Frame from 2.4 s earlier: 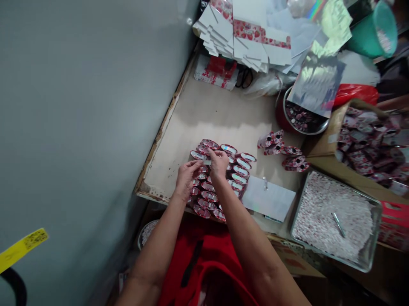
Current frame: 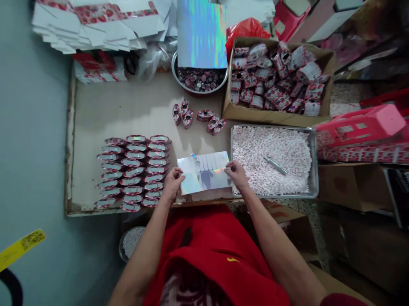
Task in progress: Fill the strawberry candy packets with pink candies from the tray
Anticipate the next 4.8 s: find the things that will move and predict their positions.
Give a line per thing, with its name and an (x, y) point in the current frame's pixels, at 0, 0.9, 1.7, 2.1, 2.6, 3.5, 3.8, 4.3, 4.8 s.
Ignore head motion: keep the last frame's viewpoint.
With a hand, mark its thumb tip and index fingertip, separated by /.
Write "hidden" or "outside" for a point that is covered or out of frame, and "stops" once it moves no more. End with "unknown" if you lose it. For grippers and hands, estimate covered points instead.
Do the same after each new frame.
holographic sticker sheet with white backing: (204, 173) (204, 177) (210, 181) (206, 177) (205, 176) (192, 162) stops
small holographic sticker: hidden hidden hidden hidden (180, 164) (131, 162) (121, 157) (119, 143) (119, 143)
left hand: (186, 177)/(181, 174) (188, 172)/(182, 167) (187, 161)/(185, 163) (183, 159)/(184, 162) (182, 163)/(183, 163) (113, 159)/(124, 164) (107, 156)/(113, 159) (108, 143)/(108, 144) (108, 143)/(106, 145)
right hand: (226, 170)/(227, 166) (225, 169)/(224, 162) (198, 159)/(196, 160) (183, 160)/(181, 160) (184, 168)/(181, 169) (132, 159)/(141, 161) (120, 154)/(128, 157) (121, 141)/(125, 143) (123, 141)/(127, 144)

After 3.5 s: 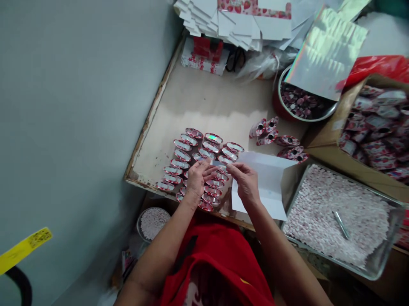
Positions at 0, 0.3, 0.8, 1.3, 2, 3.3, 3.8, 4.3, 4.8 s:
holographic sticker sheet with white backing: (262, 184) (262, 184) (262, 184) (262, 184) (262, 184) hidden (305, 150) stops
pink strawberry-print carton: (252, 12) (252, 12) (252, 12) (252, 12) (252, 12) outside (227, 19) outside (268, 254)
small holographic sticker: (219, 165) (203, 153) (195, 133) (194, 133) stops
left hand: (210, 158)/(208, 163) (196, 147)/(195, 151) (188, 130)/(186, 131) (187, 130)/(184, 131) (186, 126)/(177, 125) (236, 0)/outside outside (346, 293)/(385, 281) (266, 276)/(263, 273)
right hand: (228, 166)/(230, 168) (209, 151)/(211, 155) (201, 134)/(201, 136) (201, 134)/(201, 137) (236, 154)/(234, 149) unknown

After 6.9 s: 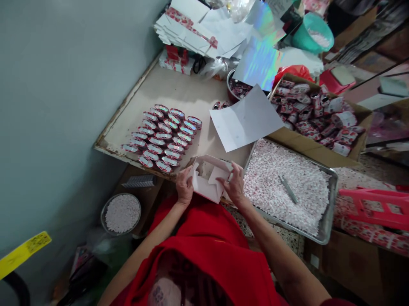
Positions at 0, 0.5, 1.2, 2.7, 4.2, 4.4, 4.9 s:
pink strawberry-print carton: (210, 178) (207, 179) (204, 184) (177, 77) (174, 62) stops
pair of strawberry candy packets: (176, 116) (176, 116) (176, 116) (176, 116) (175, 94) (175, 67) (173, 79)
pair of strawberry candy packets: (192, 123) (192, 123) (192, 123) (192, 123) (196, 88) (188, 72) (189, 85)
left hand: (191, 174)/(190, 167) (192, 178)/(197, 172) (182, 176)/(189, 178) (108, 109)/(108, 111) (176, 95)/(177, 82) (174, 73)/(174, 56) (175, 80)/(178, 77)
right hand: (220, 175)/(227, 163) (219, 171)/(211, 165) (209, 181)/(208, 170) (175, 96)/(171, 94) (188, 85)/(195, 74) (184, 73)/(190, 58) (182, 81)/(180, 76)

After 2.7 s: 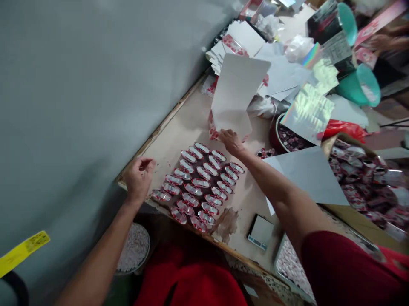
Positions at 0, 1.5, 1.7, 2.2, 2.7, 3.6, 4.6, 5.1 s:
pink strawberry-print carton: (230, 119) (237, 110) stops
pair of strawberry candy packets: (199, 150) (223, 148) (227, 115) (218, 119) (220, 112) stops
pair of strawberry candy packets: (217, 159) (249, 147) (239, 121) (232, 125) (234, 118) stops
pair of strawberry candy packets: (207, 172) (207, 172) (207, 172) (207, 172) (207, 172) (210, 171) (226, 119) (221, 122)
pair of strawberry candy packets: (234, 171) (234, 171) (234, 171) (234, 171) (234, 171) (231, 173) (235, 126) (235, 126)
left hand: (158, 161)/(156, 160) (230, 144)/(233, 129) (229, 116)/(234, 99) (223, 119)/(227, 115) (213, 128)/(213, 122) (209, 172)/(222, 179) (226, 123)/(230, 106) (227, 132)/(233, 116)
right hand: (224, 140)/(217, 134) (250, 140)/(258, 128) (242, 120)/(251, 105) (231, 120)/(229, 115) (239, 162)/(235, 146) (229, 181)/(229, 170) (234, 133)/(232, 121) (233, 131)/(237, 118)

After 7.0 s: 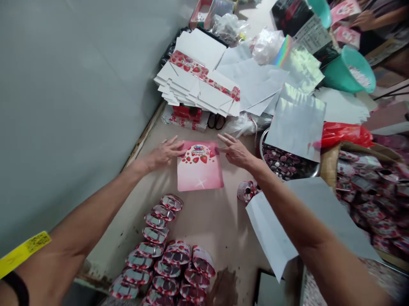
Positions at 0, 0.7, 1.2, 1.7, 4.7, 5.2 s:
pink strawberry-print carton: (200, 165) (194, 156) (194, 157) (196, 155) outside outside
left hand: (178, 160)/(187, 154) (208, 190)/(205, 181) (216, 183)/(214, 176) (185, 168)/(180, 158) unknown
right hand: (220, 157)/(213, 151) (200, 168)/(192, 144) (199, 168)/(193, 145) (198, 168)/(194, 148) outside unknown

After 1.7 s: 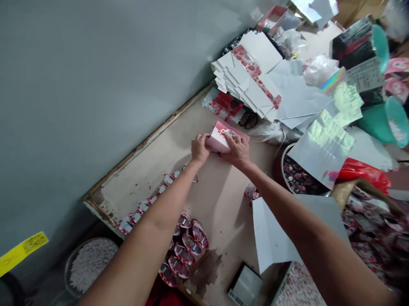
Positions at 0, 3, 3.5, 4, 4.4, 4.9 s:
pink strawberry-print carton: (227, 139) outside outside hidden hidden hidden
right hand: (222, 153)/(226, 134) outside unknown

